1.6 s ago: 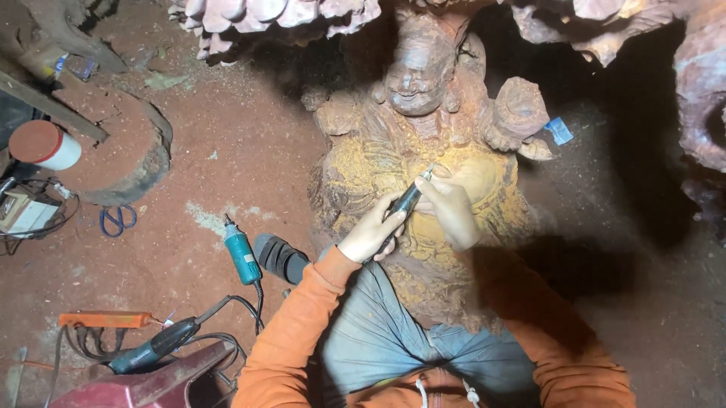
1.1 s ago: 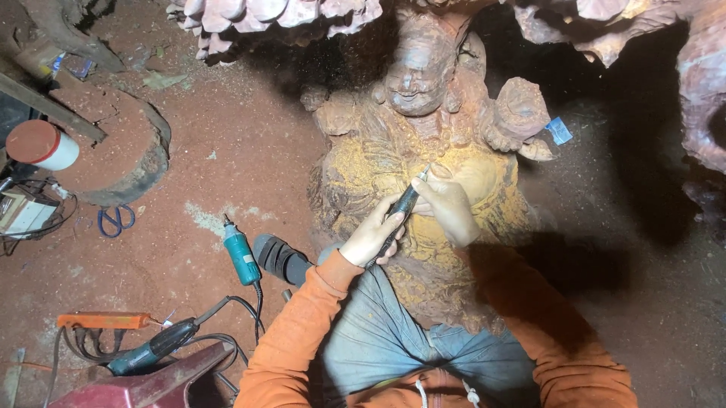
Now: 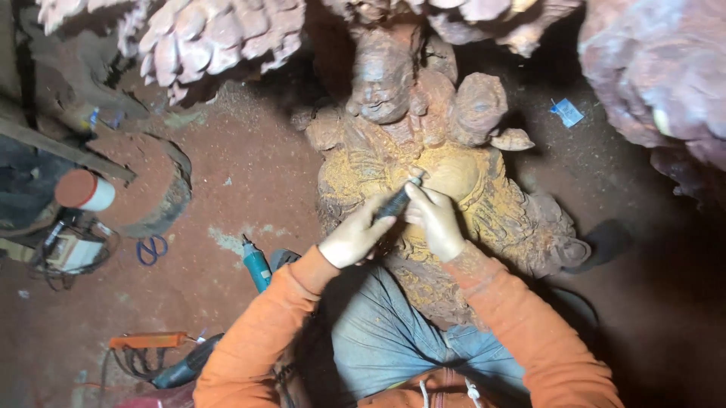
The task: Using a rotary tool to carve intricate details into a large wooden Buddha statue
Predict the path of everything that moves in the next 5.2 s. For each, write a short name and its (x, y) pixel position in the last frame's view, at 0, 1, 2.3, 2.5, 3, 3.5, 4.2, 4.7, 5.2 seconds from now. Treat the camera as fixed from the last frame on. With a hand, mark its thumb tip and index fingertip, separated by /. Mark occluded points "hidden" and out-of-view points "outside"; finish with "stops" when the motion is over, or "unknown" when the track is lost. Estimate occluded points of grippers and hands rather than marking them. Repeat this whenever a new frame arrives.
black rotary carving handpiece: (396, 202) (479, 217) (483, 216) (484, 214) (483, 214) (486, 213) (494, 218) (480, 219) (479, 221)
left hand: (392, 218)/(394, 197) (487, 216)/(480, 213) (488, 211)/(481, 204) (491, 209)/(484, 203) (491, 209)/(482, 203) (491, 207)/(482, 199) (501, 218)/(493, 206) (492, 223)/(482, 210) (490, 224)/(480, 212)
right hand: (408, 183)/(402, 186) (442, 184)/(461, 202) (442, 184)/(455, 197) (444, 182)/(456, 194) (438, 185)/(451, 196) (438, 184)/(451, 195) (446, 188)/(452, 189) (440, 190)/(452, 201) (442, 190)/(452, 199)

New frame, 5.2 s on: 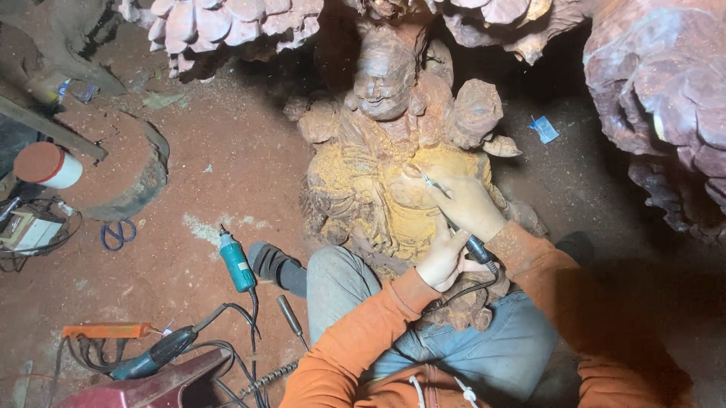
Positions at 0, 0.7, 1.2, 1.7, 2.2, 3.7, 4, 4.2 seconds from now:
black rotary carving handpiece: (459, 222) (460, 219) (471, 216) (473, 213) (474, 205) (477, 200) stops
left hand: (470, 226)/(461, 214) (471, 218)/(462, 207) (482, 216)/(474, 201) (485, 214)/(471, 194) (485, 203)/(473, 185) (494, 206)/(484, 192) (496, 200)/(482, 183) (495, 200)/(482, 184)
right hand: (426, 190)/(436, 199) (423, 187)/(431, 194) (431, 180)/(437, 186) (433, 184)/(433, 184) (430, 180)/(445, 187) stops

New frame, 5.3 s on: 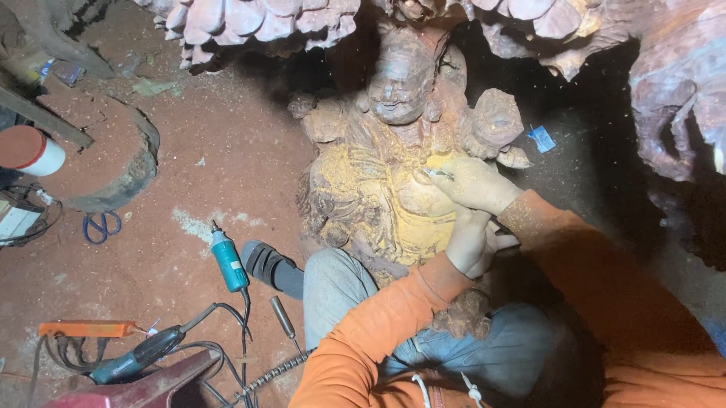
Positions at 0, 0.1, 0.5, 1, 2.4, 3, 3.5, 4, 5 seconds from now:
black rotary carving handpiece: (478, 199) (477, 200) (475, 198) (479, 203) (480, 208) (480, 217) (474, 221) (444, 231) (422, 225)
left hand: (492, 202)/(480, 186) (490, 202)/(479, 187) (490, 203)/(481, 187) (496, 203)/(488, 187) (499, 205)/(479, 189) (494, 222)/(473, 209) (495, 221)/(482, 204) (448, 234)/(448, 233) (424, 234)/(426, 231)
right hand: (430, 180)/(442, 185) (428, 180)/(440, 185) (427, 176)/(439, 182) (432, 169)/(443, 176) (441, 186)/(446, 186) (439, 193)/(439, 190) (439, 193)/(439, 187) (428, 196)/(451, 217) (417, 194)/(442, 220)

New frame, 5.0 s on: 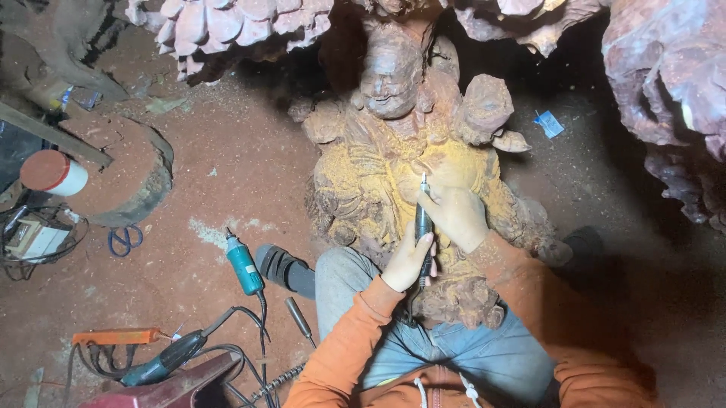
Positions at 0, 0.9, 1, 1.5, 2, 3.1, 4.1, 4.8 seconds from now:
black rotary carving handpiece: (423, 223) (444, 220) (447, 218) (452, 218) (451, 222) (434, 221) (415, 221) (422, 221)
left hand: (426, 232)/(428, 229) (460, 235)/(455, 227) (466, 232)/(461, 225) (485, 279)/(481, 241) (462, 231)/(463, 216) (438, 230)/(448, 219) (426, 226)/(426, 229) (422, 229)/(426, 229)
right hand: (415, 192)/(441, 216) (421, 203)/(451, 207) (421, 202)/(451, 205) (420, 200)/(452, 203) (419, 196)/(452, 203) (414, 191)/(445, 207) (414, 191)/(427, 220) (428, 194)/(433, 213)

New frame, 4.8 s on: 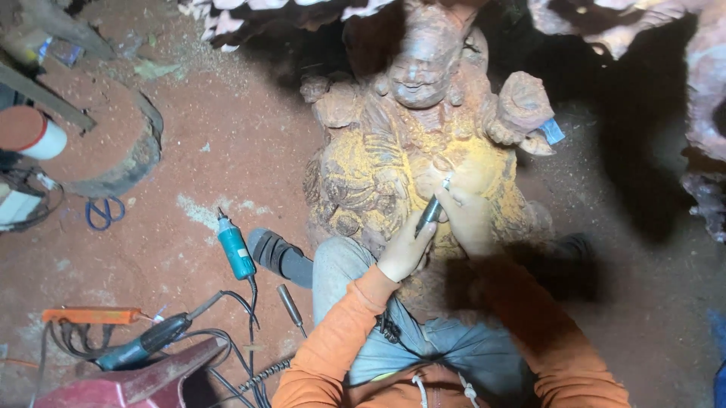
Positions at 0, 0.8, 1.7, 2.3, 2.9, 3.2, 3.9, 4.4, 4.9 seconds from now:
black rotary carving handpiece: (429, 215) (435, 204) (415, 243) (392, 303) (388, 315) (381, 322) (391, 321) (401, 318) (424, 279)
left hand: (431, 223)/(433, 223) (437, 211)/(442, 211) (415, 255)/(416, 245) (397, 324)/(396, 312) (394, 332)/(391, 326) (391, 334)/(386, 318) (396, 346)/(394, 334) (399, 346)/(395, 320) (424, 304)/(426, 266)
right hand: (437, 188)/(439, 208) (440, 175)/(436, 193) (425, 223)/(426, 243) (396, 308)/(395, 309) (394, 310)/(388, 313) (384, 311)/(389, 315) (393, 319)/(388, 317) (407, 309)/(399, 308) (427, 266)/(420, 271)

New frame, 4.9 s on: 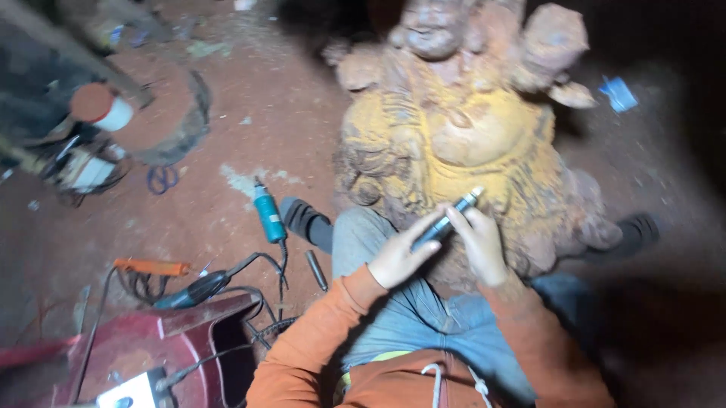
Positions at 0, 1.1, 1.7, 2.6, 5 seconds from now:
black rotary carving handpiece: (444, 222) (451, 191) (452, 192) (450, 195) (399, 240)
left hand: (440, 244)/(445, 208) (448, 209)/(456, 177) (455, 208)/(461, 175) (450, 213)/(457, 180) (404, 265)/(396, 228)
right hand: (447, 210)/(442, 218) (460, 173)/(451, 180) (463, 175)/(449, 184) (464, 178)/(452, 180) (635, 236)/(622, 240)

